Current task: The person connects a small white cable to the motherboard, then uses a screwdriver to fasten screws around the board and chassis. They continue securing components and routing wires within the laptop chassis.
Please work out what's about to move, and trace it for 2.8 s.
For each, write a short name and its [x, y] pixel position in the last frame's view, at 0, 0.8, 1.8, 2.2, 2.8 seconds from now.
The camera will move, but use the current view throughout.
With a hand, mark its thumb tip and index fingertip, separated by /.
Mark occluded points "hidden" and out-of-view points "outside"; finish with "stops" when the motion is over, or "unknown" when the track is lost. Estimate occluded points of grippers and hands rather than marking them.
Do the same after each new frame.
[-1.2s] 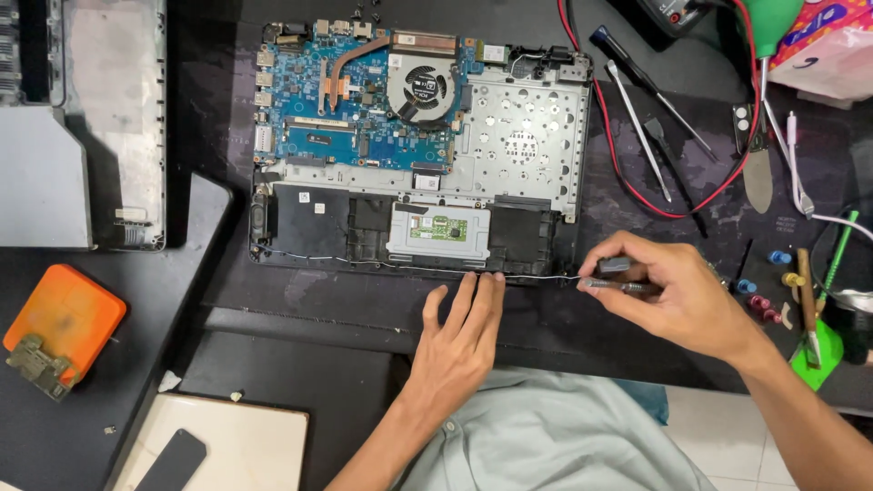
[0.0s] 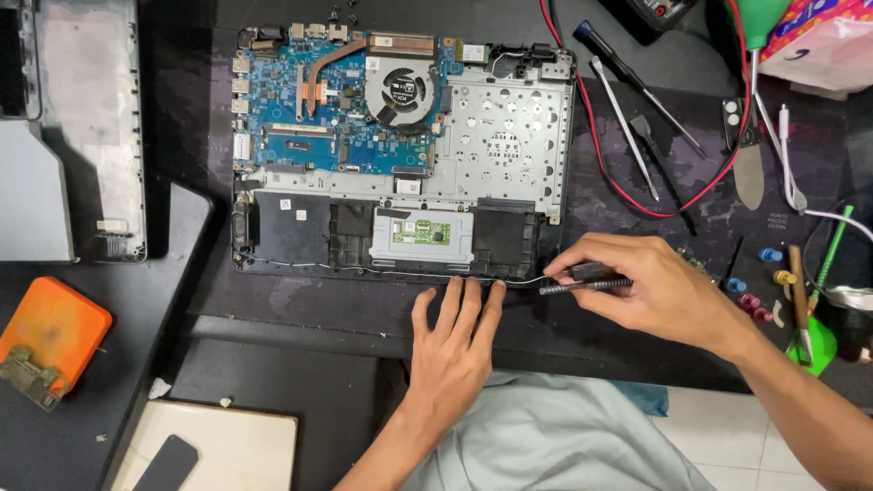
small black laptop speaker with wire: [587, 271] [561, 274] [542, 249] stops
dark ribbed precision screwdriver: [585, 286] [561, 293] [571, 247] [575, 239] [576, 229]
left hand: [478, 324]/[495, 282] [485, 325]/[507, 282] [497, 322]/[525, 287] stops
right hand: [575, 294]/[556, 267] [556, 297]/[561, 271] [546, 266]/[550, 236] [545, 256]/[555, 240] [547, 251]/[556, 231]

